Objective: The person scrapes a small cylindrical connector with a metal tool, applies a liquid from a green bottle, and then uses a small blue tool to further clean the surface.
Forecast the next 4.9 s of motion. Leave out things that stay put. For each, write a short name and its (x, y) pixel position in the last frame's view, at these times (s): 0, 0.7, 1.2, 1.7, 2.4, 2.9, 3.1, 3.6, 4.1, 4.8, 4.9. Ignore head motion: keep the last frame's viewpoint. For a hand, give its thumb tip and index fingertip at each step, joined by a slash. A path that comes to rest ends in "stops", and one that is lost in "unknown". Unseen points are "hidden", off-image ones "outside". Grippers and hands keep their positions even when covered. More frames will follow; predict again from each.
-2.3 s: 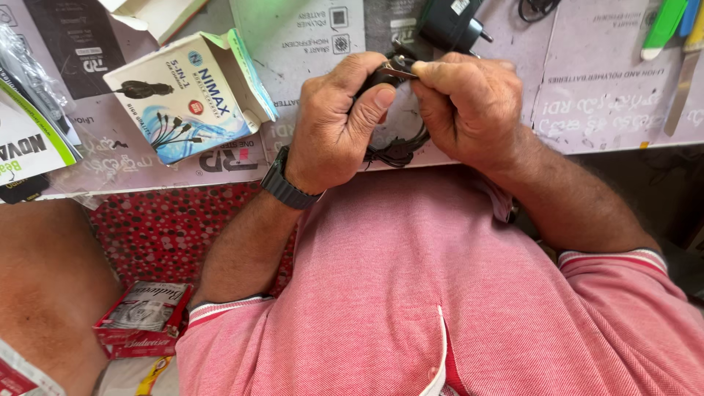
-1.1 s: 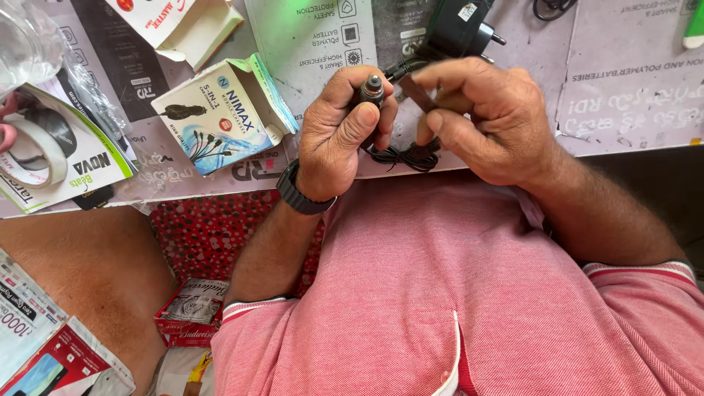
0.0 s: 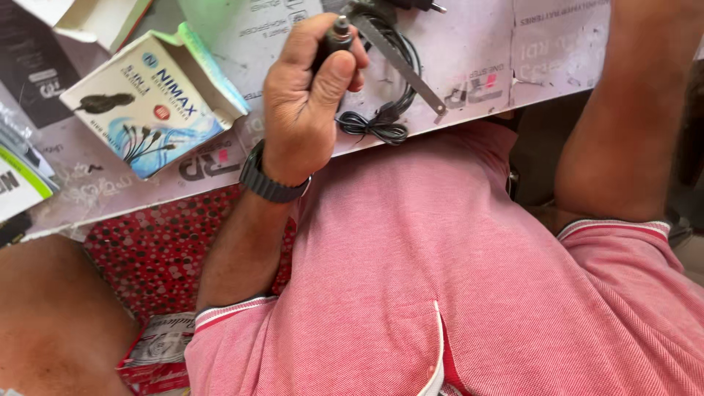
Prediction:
black car charger with cable: (336, 46) (323, 66) (312, 61) (301, 56) (305, 34) (312, 19) (296, 2) (295, 40) (312, 58) stops
green utility knife: hidden (519, 87) (438, 80) (398, 9) (428, 3) (437, 17) (437, 17) (428, 2) outside outside outside
left hand: (345, 60)/(348, 39) (318, 56)/(339, 41) (316, 61)/(327, 39) (309, 59)/(309, 35) (316, 26)/(322, 16) outside outside (297, 37)/(305, 15) (325, 60)/(324, 28) (330, 68)/(322, 38) (333, 66)/(326, 39)

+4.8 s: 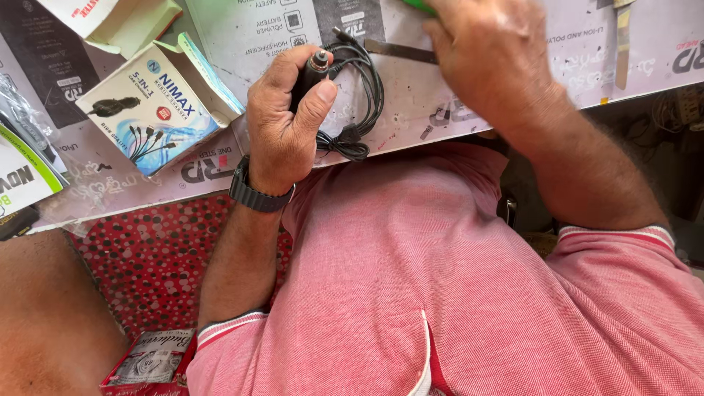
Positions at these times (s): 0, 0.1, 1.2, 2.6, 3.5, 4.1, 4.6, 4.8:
black car charger with cable: (310, 79) (312, 80) (311, 58) (326, 61) stops
green utility knife: (420, 6) (426, 4) (358, 45) (371, 38) (355, 46) (374, 46) stops
left hand: (329, 85)/(322, 58) (332, 83)/(326, 60) (328, 60)/(313, 31) (339, 57)/(335, 26) (340, 71)/(328, 36) (339, 64)/(330, 37) (343, 68)/(324, 34) (343, 67)/(323, 32)
right hand: (428, 32)/(428, 18) (439, 27)/(440, 11) (364, 70)/(359, 34) (374, 59)/(366, 50) (360, 60)/(372, 56) (361, 51)/(371, 53) (360, 57)/(372, 59) (358, 56)/(372, 59)

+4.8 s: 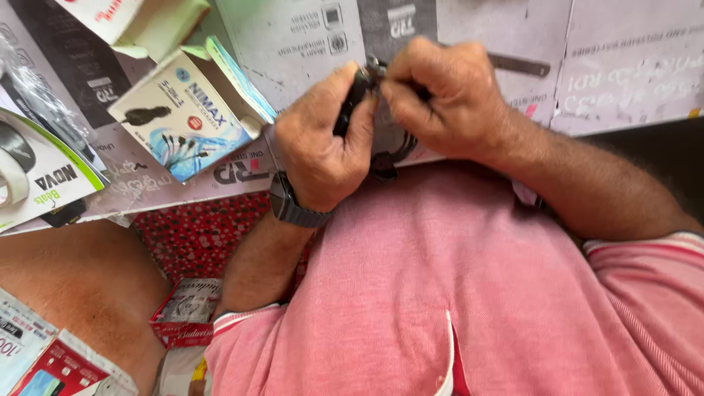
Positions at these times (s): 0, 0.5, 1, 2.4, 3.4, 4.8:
left hand: (371, 96)/(350, 62) (367, 93)/(350, 63) (367, 94)/(353, 67) (357, 91)/(359, 69) (348, 91)/(361, 68) (352, 94)/(364, 74)

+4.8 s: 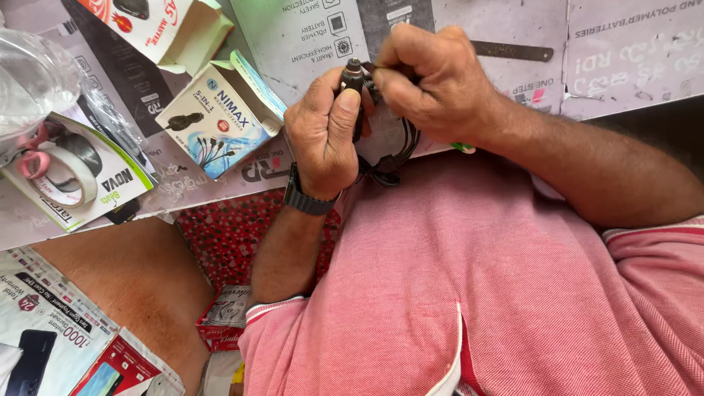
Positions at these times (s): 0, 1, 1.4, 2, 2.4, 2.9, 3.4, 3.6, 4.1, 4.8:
flat metal blade: (495, 49) (495, 49) (495, 49) (495, 49) (495, 49) (495, 49) (495, 49) (495, 49) (495, 49) (441, 46)
green utility knife: (409, 77) (415, 67) (413, 81) (417, 83) (417, 82) (417, 80) (418, 78) (415, 82) (414, 86) (458, 29)
left hand: (348, 92)/(360, 73) (359, 89)/(349, 69) (377, 94)/(352, 75) (374, 94)/(353, 80) (368, 91)/(350, 77) (367, 98)/(348, 73) (365, 96)/(349, 72) (365, 94)/(348, 71) (362, 91)/(350, 75) (351, 89)/(330, 67)
right hand: (384, 74)/(396, 81) (378, 66)/(397, 65) (383, 80)/(400, 77) (387, 83)/(403, 79) (389, 76)/(405, 78) (388, 79)/(405, 83) (387, 78)/(405, 81) (386, 81)/(402, 84) (381, 80)/(398, 80) (457, 57)/(465, 44)

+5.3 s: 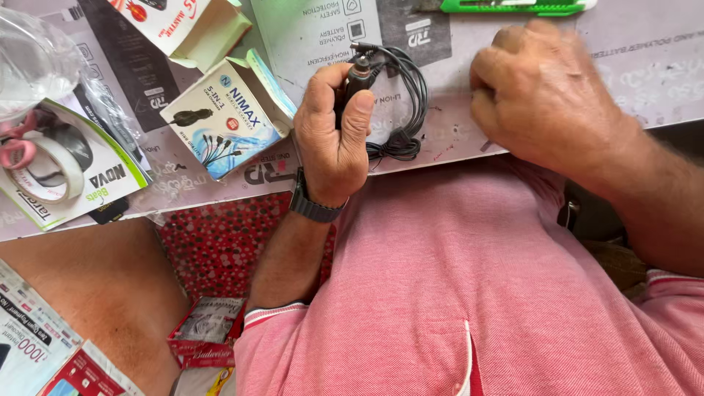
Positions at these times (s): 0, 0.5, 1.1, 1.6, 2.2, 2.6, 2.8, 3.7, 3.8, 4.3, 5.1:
black car charger with cable: (353, 88) (359, 84) (361, 88) (360, 81) (359, 84) (353, 91) (355, 95) (357, 100) (359, 101) (364, 107) (253, 184)
flat metal blade: (420, 65) (377, 67) (383, 63) (381, 59) (404, 52) (489, 129) (516, 53) (472, 102) (469, 108) (458, 127) (373, 143)
left hand: (362, 92)/(356, 70) (365, 85)/(362, 61) (372, 86)/(362, 55) (374, 82)/(367, 58) (366, 85)/(372, 65) (350, 87)/(365, 75) (354, 94)/(367, 80) (375, 104)/(363, 78) (383, 107)/(362, 83) (381, 113)/(364, 89) (270, 177)/(246, 140)
right hand: (476, 87)/(478, 79) (392, 83)/(401, 70) (393, 77)/(404, 71) (390, 80)/(399, 70) (407, 72)/(414, 58) (451, 99)/(434, 81) (452, 99)/(427, 95) (399, 95)/(405, 87) (405, 97)/(411, 91) (404, 118)/(410, 111) (345, 169)/(356, 162)

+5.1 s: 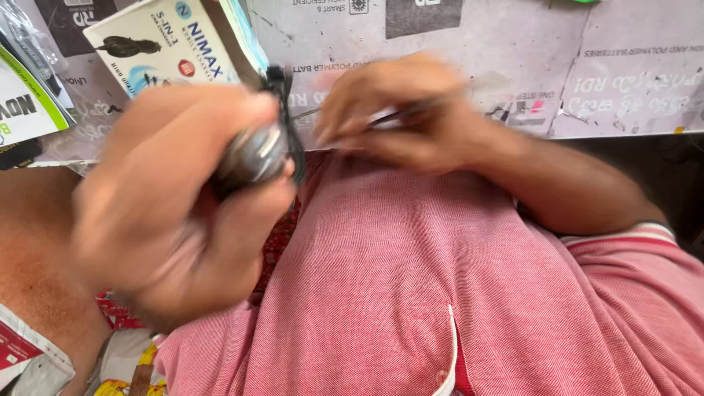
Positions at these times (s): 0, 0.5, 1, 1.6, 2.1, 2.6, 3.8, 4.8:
black car charger with cable: (248, 160) (390, 5) (394, 20) (398, 12) (401, 5) (407, 10) (403, 22) (401, 26)
flat metal blade: (391, 117) (509, 48) (513, 33) (508, 23) (507, 10) outside (494, 1) outside
left hand: (268, 151)/(242, 98) (394, 21)/outside (390, 49)/(390, 10) (395, 41)/outside (391, 33)/outside (394, 24)/outside (384, 43)/(399, 6) (384, 44)/(397, 9)
right hand: (343, 145)/(358, 138) (444, 39)/(477, 20) (431, 23)/(462, 8) (427, 19)/outside (431, 8)/outside (423, 1)/outside (436, 9)/outside (434, 11)/(459, 1)

